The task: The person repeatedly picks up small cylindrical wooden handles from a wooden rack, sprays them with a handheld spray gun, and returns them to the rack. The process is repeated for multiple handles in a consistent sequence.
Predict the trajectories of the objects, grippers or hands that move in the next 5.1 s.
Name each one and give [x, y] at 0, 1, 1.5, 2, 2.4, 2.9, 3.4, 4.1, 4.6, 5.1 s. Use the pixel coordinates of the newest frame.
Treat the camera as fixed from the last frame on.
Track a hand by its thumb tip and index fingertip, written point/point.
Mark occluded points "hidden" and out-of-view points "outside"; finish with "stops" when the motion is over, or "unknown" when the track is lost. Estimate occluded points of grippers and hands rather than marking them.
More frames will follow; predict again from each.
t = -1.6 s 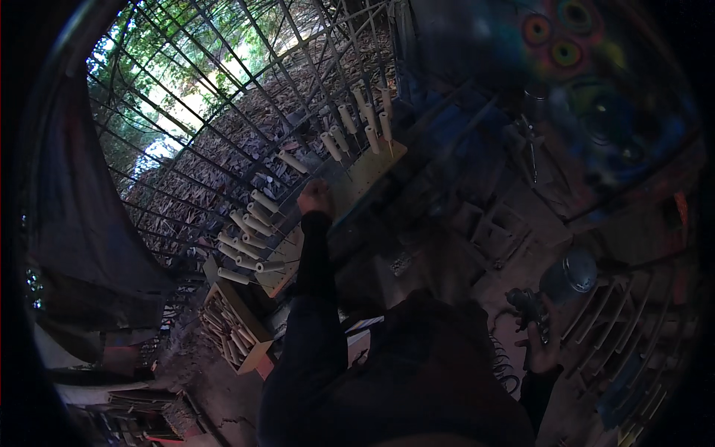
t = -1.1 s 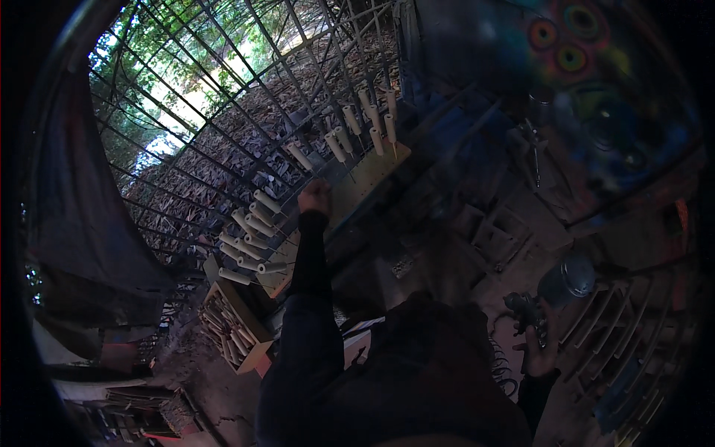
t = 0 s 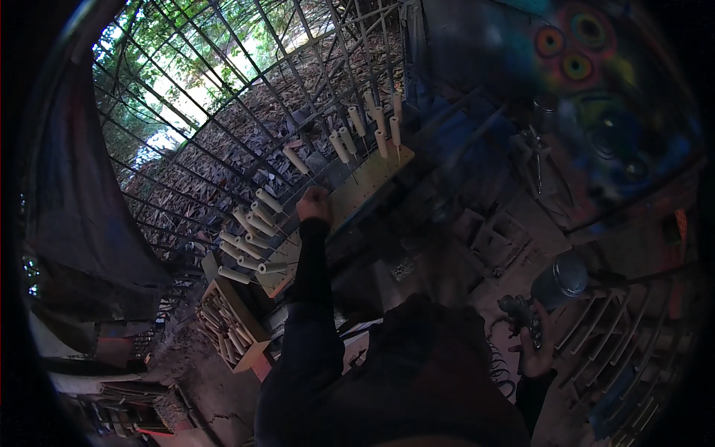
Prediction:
spray gun with metal cup: [542, 301] [536, 296] [533, 293] [533, 291] [521, 279] [528, 281] [568, 293] [576, 283] [562, 290] [576, 285]
wooden handle on a pin: [296, 161] [305, 154] [315, 154] stops
wooden handle on a pin: [273, 268] [273, 268] [273, 268] [273, 268] [273, 268] [268, 251] [486, 226] [486, 230] [495, 230] [498, 231]
left hand: [323, 192]/[322, 193] [332, 182]/[329, 185] [337, 184]/[333, 186] [338, 197]/[331, 199] [304, 261]/[301, 266] [304, 255]/[305, 252] [462, 277]/[468, 267] [456, 276]/[459, 270] [460, 269]/[462, 265] [462, 267]/[460, 263]
right hand: [524, 330]/[537, 301] [521, 324]/[532, 295] [518, 322]/[529, 295] [520, 319]/[529, 292] [512, 310]/[517, 280] [517, 314]/[520, 286] [548, 317]/[560, 293] [551, 309]/[565, 284] [531, 321]/[547, 295] [542, 313]/[561, 288]

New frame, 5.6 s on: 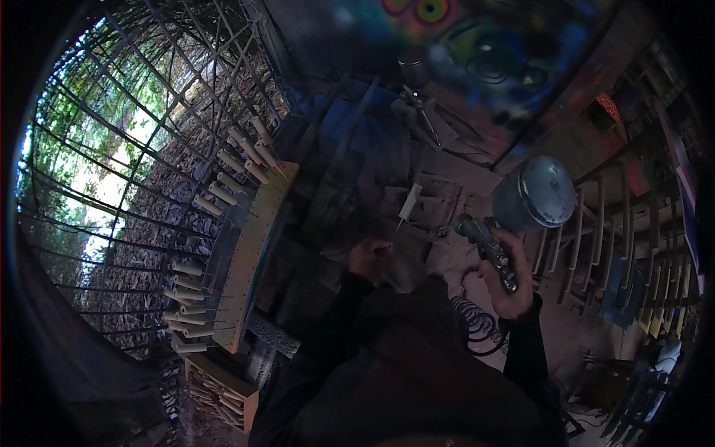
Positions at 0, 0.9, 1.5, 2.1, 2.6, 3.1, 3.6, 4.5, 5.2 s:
spray gun with metal cup: [509, 221] [502, 232] [501, 228] [495, 230] [488, 227] [480, 226] [465, 230] [494, 227] [506, 249]
wooden handle on a pin: [410, 201] [406, 199] [247, 212] [227, 218] stops
wooden handle on a pin: [187, 267] [187, 267] [187, 267] [187, 267] [187, 267] [187, 267] [195, 266] [362, 196] [410, 201]
left hand: [389, 249]/[386, 246] [384, 247]/[380, 244] [288, 233]/[285, 232] [263, 233]/[260, 231] [269, 233]/[265, 234] [229, 271]/[224, 275] [231, 272]/[226, 274] [373, 248]/[377, 245] [395, 250]/[395, 246]
right hand: [484, 267]/[493, 234] [479, 284]/[486, 249] [486, 265]/[494, 232] [484, 268]/[489, 237] [478, 266]/[484, 234] [470, 264]/[474, 229] [462, 269]/[461, 233] [479, 266]/[482, 234] [483, 292]/[491, 261]

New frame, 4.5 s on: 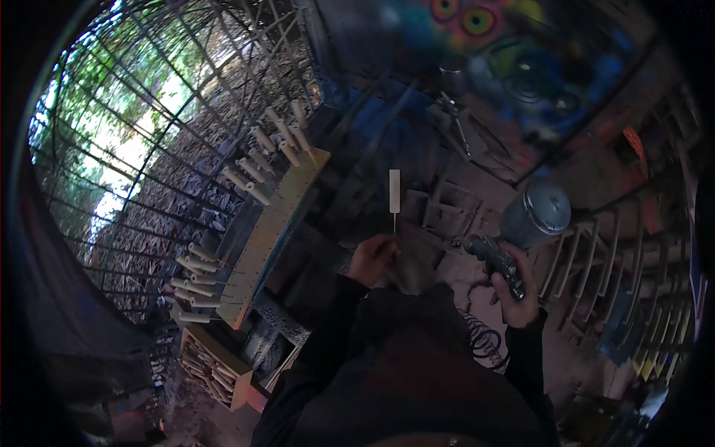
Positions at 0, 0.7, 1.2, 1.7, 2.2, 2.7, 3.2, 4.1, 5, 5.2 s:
spray gun with metal cup: [515, 240] [523, 263] [531, 256] [537, 254] [532, 255] [531, 255] [527, 246] [512, 243] [485, 234] [490, 238]
wooden handle on a pin: [394, 191] [437, 204] [439, 207] [441, 207] [437, 206] [436, 211] [248, 218] [239, 201] stops
left hand: [393, 245]/[397, 243] [413, 250]/[414, 247] [411, 250]/[410, 245] [412, 251]/[408, 245] [409, 250]/[404, 244] [406, 250]/[402, 246] [289, 235]/[288, 234] [270, 218]/[266, 221] [243, 268]/[241, 269] [246, 267]/[246, 266]
right hand: [495, 276]/[502, 246] [496, 301]/[508, 272] [502, 293]/[517, 263] [507, 288]/[522, 259] [502, 294]/[516, 264] [504, 295]/[516, 265] [512, 275]/[523, 246] [500, 275]/[509, 244] [479, 268]/[481, 237] [480, 273]/[482, 242]

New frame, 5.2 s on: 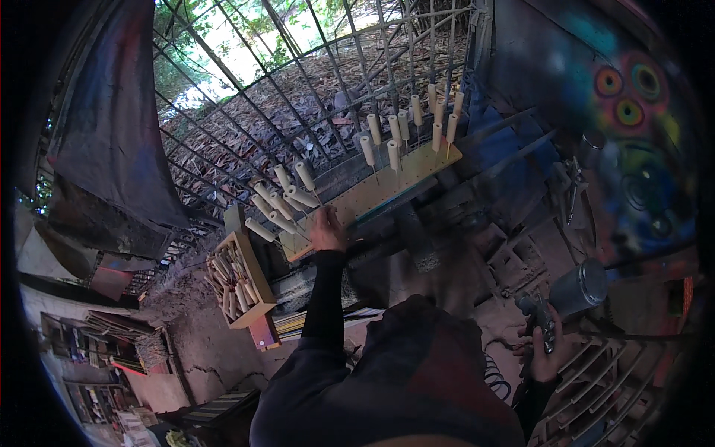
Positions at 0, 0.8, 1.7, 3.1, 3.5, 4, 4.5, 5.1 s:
spray gun with metal cup: [557, 304] [587, 327] [570, 323] [592, 325] [570, 319] [561, 309] [559, 311] [556, 304]
wooden handle on a pin: [302, 197] [527, 250] [528, 249] [526, 251] [420, 199] [329, 151] [341, 147] [344, 143]
left hand: [334, 211]/[333, 210] [480, 277]/[479, 273] [478, 275]/[476, 272] [473, 273]/[471, 269] [424, 238]/[421, 235] [356, 178]/[353, 177] [358, 180]/[356, 179] [339, 200]/[323, 198]
right hand: [535, 328]/[549, 304] [551, 344]/[573, 324] [536, 347]/[557, 324] [554, 348]/[579, 324] [541, 345]/[564, 317] [533, 336]/[554, 307] [531, 338]/[553, 310] [531, 337]/[551, 304]

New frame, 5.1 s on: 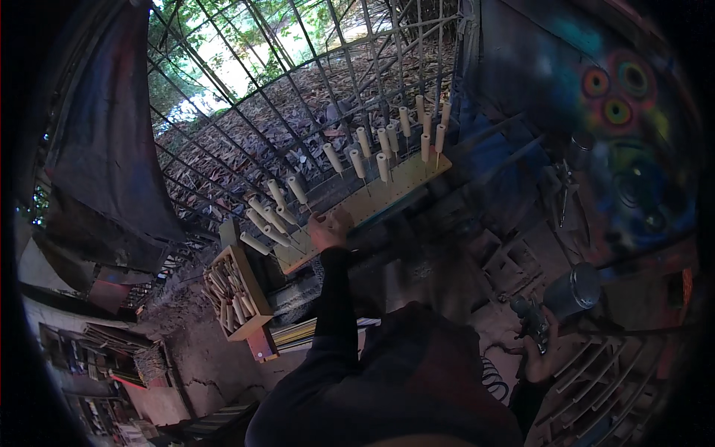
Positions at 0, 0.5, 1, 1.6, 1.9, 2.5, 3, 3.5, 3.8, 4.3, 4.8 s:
spray gun with metal cup: [550, 306] [541, 298] [558, 304] [576, 317] [576, 316] [580, 316] [579, 316] [577, 317] [589, 316] [572, 310] [565, 308]
wooden handle on a pin: [296, 190] [297, 189] [435, 197] [521, 251] [523, 252] [519, 251] [519, 249] [519, 250] [510, 245] [420, 203] [395, 179]
left hand: [332, 212]/[316, 211] [312, 208]/[312, 208] [421, 245]/[424, 242] [476, 280]/[476, 282] [476, 279]/[475, 280] [472, 278]/[471, 276] [471, 276]/[470, 274] [470, 276]/[469, 273] [465, 277]/[466, 271] [410, 240]/[411, 235] [400, 201]/[396, 199]
right hand: [526, 340]/[545, 307] [520, 336]/[534, 300] [530, 330]/[547, 306] [539, 341]/[561, 319] [539, 341]/[561, 319] [542, 342]/[563, 319] [541, 343]/[562, 321] [540, 346]/[561, 323] [558, 337]/[580, 316] [548, 329]/[567, 307] [542, 330]/[559, 310]

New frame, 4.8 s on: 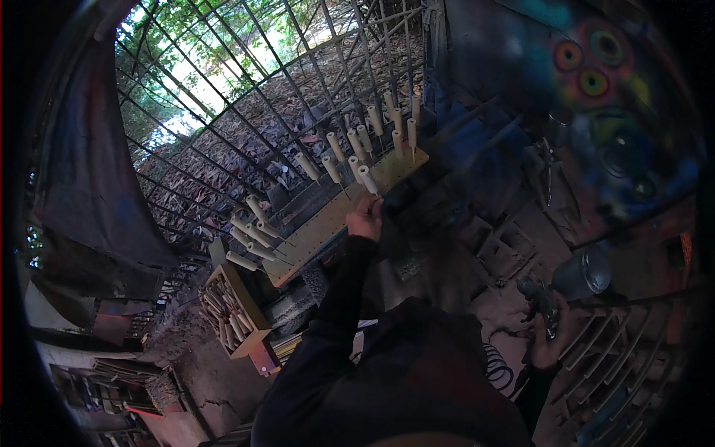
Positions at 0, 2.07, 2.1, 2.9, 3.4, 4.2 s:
spray gun with metal cup: [561, 288] [526, 279] [526, 279] [495, 171] [445, 138] [442, 140]
wooden handle on a pin: [369, 181] [362, 211] [362, 212] [388, 233] stops
left hand: [380, 202]/[376, 199] [385, 259]/[385, 249] [386, 260]/[386, 249] [398, 280]/[399, 275] [410, 285]/[406, 279] [404, 279]/[401, 274]
right hand: [539, 314]/[555, 291] [511, 308]/[518, 283] [510, 308]/[517, 283] [481, 203]/[484, 188] [435, 163]/[437, 154] [443, 164]/[445, 158]

